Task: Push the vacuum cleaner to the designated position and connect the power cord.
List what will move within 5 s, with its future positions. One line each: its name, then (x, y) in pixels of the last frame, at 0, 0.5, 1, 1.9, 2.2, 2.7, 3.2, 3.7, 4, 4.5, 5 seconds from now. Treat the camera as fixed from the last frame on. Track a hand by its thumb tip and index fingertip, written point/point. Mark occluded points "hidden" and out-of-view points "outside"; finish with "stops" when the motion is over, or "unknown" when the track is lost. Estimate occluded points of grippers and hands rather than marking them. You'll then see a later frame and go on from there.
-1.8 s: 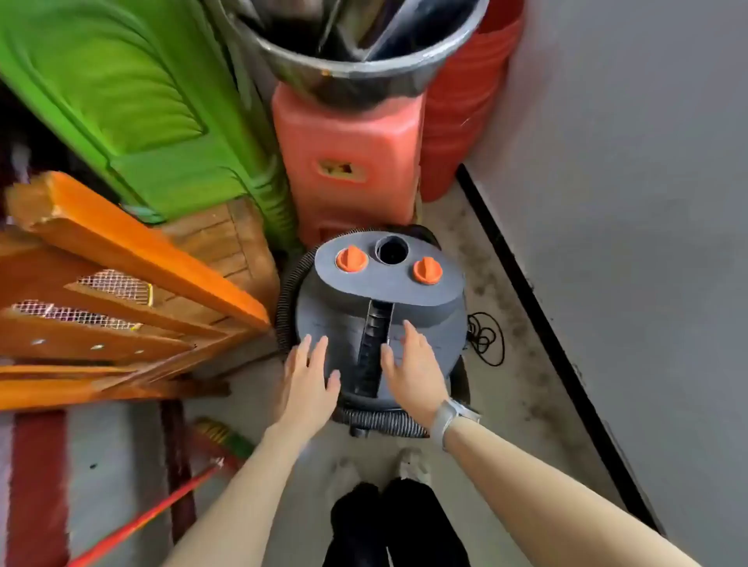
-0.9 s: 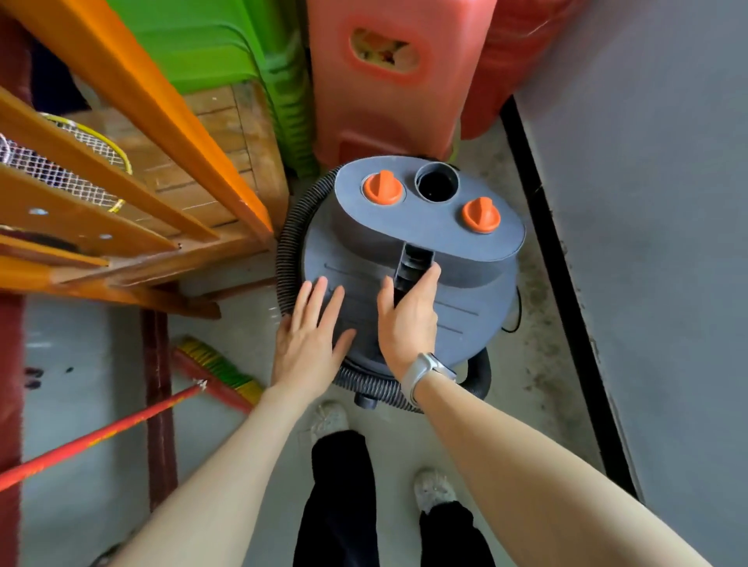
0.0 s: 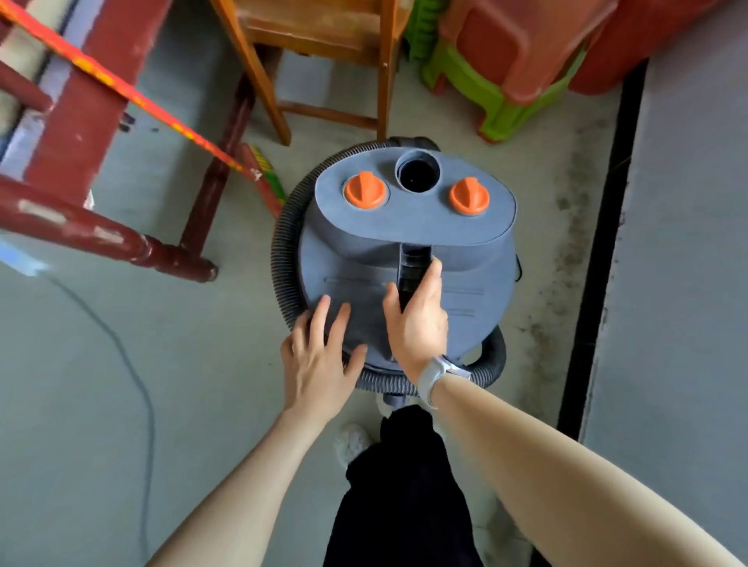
grey canister vacuum cleaner: (407, 260) (363, 400) (226, 524) outside outside outside outside outside stops
black power cord with plug: (550, 234) (550, 234) (550, 234) (550, 234) (550, 234) (550, 234) (550, 234) (550, 234) outside outside outside
left hand: (360, 347)/(341, 314) (338, 477)/(302, 448) outside outside outside outside outside outside outside outside outside
right hand: (390, 284)/(426, 255) (368, 447)/(388, 386) outside/(228, 499) outside outside outside outside outside outside outside outside

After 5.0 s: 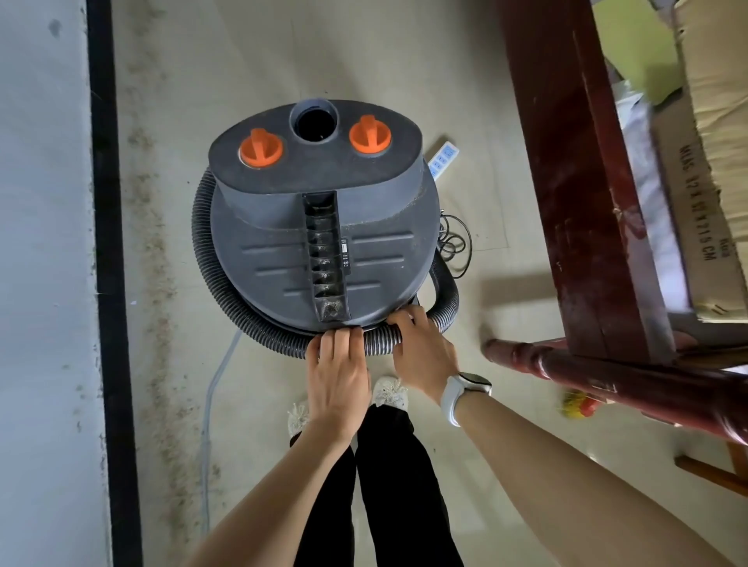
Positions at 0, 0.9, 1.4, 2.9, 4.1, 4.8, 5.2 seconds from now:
black power cord with plug: (452, 246) (446, 258) (451, 263) outside outside outside (424, 15)
left hand: (352, 368)/(350, 334) (369, 341)/(375, 302) (418, 293)/(416, 291) outside outside outside (427, 48)/(424, 60)
right hand: (399, 339)/(389, 319) (427, 293)/(429, 290) (448, 234)/(455, 236) outside outside outside (385, 57)/(395, 39)

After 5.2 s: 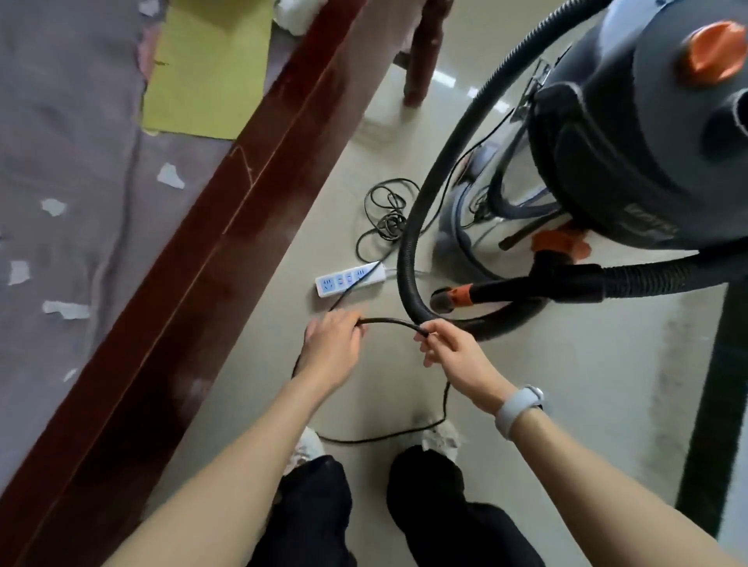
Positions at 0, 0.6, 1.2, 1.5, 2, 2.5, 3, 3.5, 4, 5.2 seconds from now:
black power cord with plug: (388, 320) (346, 329) (325, 327) (356, 287) (360, 278) (354, 288) (347, 299) (346, 299) (343, 301) (321, 311)
white and blue power strip: (351, 279) (351, 279) (351, 279) (351, 279) (348, 280) (340, 296) (338, 303) (337, 303) (337, 303) (320, 312)
left hand: (358, 327)/(365, 322) (323, 328)/(320, 329) (325, 335)/(315, 309) (335, 314)/(329, 306) (320, 288)/(310, 268) (325, 308)/(323, 284) (324, 316)/(321, 291) (325, 317)/(322, 291) (326, 317)/(322, 290) (300, 319)/(301, 295)
right hand: (433, 334)/(415, 340) (378, 328)/(373, 329) (334, 324)/(332, 321) (370, 297)/(368, 293) (368, 278)/(369, 277) (363, 283)/(358, 282) (353, 290)/(350, 291) (352, 290)/(349, 287) (342, 299)/(341, 296) (319, 308)/(322, 304)

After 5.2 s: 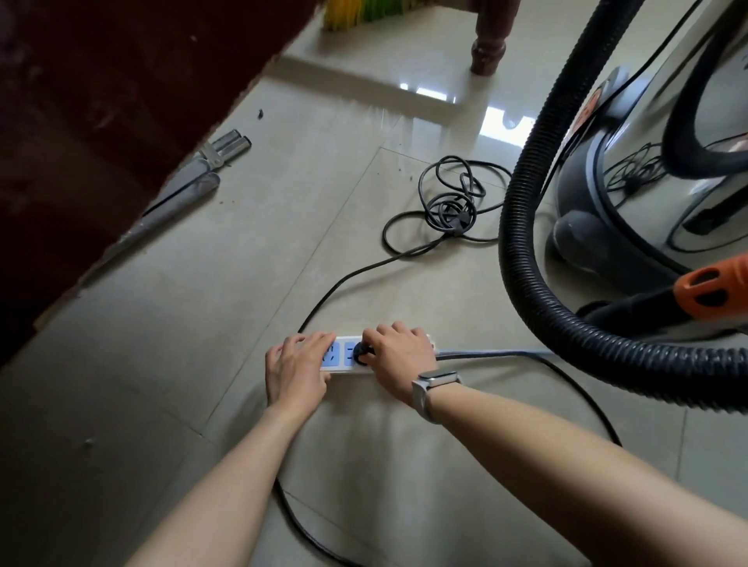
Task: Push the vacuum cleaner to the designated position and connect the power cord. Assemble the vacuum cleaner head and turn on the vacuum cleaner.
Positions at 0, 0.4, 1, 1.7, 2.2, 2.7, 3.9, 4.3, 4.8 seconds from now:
black power cord with plug: (365, 351) (361, 343) (335, 320) (489, 188) stops
ribbed vacuum hose with black and orange nozzle: (520, 263) (520, 263) (520, 263) (520, 263) (520, 263) outside outside outside outside
white and blue power strip: (362, 353) (361, 344) (344, 320) (352, 320) stops
left hand: (328, 367)/(332, 326) (343, 360)/(342, 336) (328, 323)/(316, 314) (601, 444)/(535, 326) unknown
right hand: (361, 345)/(366, 339) (422, 348)/(417, 341) (402, 354)/(398, 320) outside/(704, 460) unknown

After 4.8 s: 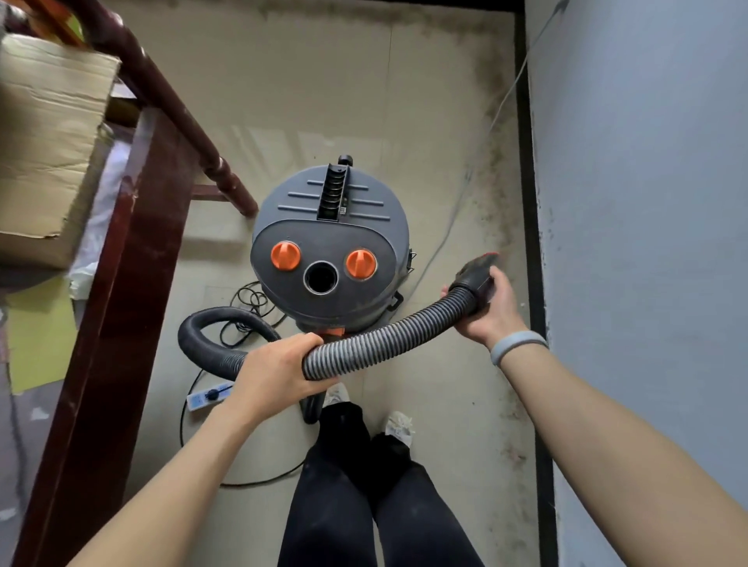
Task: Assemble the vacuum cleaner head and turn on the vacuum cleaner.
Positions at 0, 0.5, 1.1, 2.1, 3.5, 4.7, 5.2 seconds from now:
grey canister vacuum cleaner: (331, 251) (331, 251) (331, 251) (332, 228) (304, 141) (298, 166) (297, 182)
ribbed vacuum hose with black and orange nozzle: (386, 341) (407, 348) (426, 380) (387, 352) (402, 193) (397, 83) (410, 106)
left hand: (340, 376)/(324, 352) (379, 375)/(371, 361) (323, 309)/(315, 288) (311, 236)/(279, 202) (330, 123)/(286, 94) (325, 53)/(324, 75) (324, 58)/(325, 75)
right hand: (484, 261)/(460, 275) (469, 252)/(468, 263) (418, 269)/(424, 271) (373, 230)/(383, 231) (338, 77)/(338, 67) outside outside

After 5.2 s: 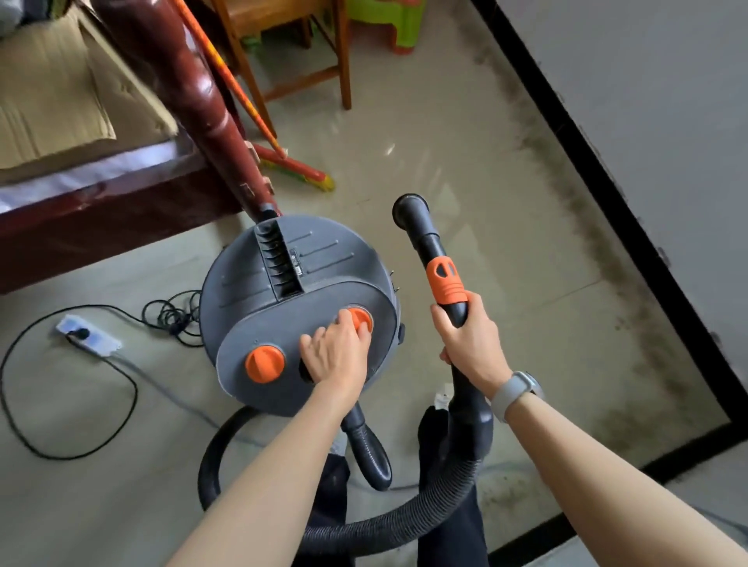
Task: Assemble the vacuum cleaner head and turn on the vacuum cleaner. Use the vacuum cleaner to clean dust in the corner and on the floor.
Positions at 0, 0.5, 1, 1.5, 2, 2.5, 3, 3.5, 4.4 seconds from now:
ribbed vacuum hose with black and orange nozzle: (470, 386) (477, 340) (458, 353) (447, 367) (500, 363) (673, 257) outside outside outside
left hand: (357, 319)/(343, 327) (354, 324)/(343, 330) (267, 362)/(259, 383) (267, 378)/(256, 380) (496, 411)/(467, 386) (699, 293)/(664, 290) outside outside outside
right hand: (433, 304)/(447, 303) (433, 277)/(441, 271) (403, 308)/(409, 296) (391, 314)/(400, 304) (473, 272)/(483, 273) (645, 188)/(653, 197) outside outside outside

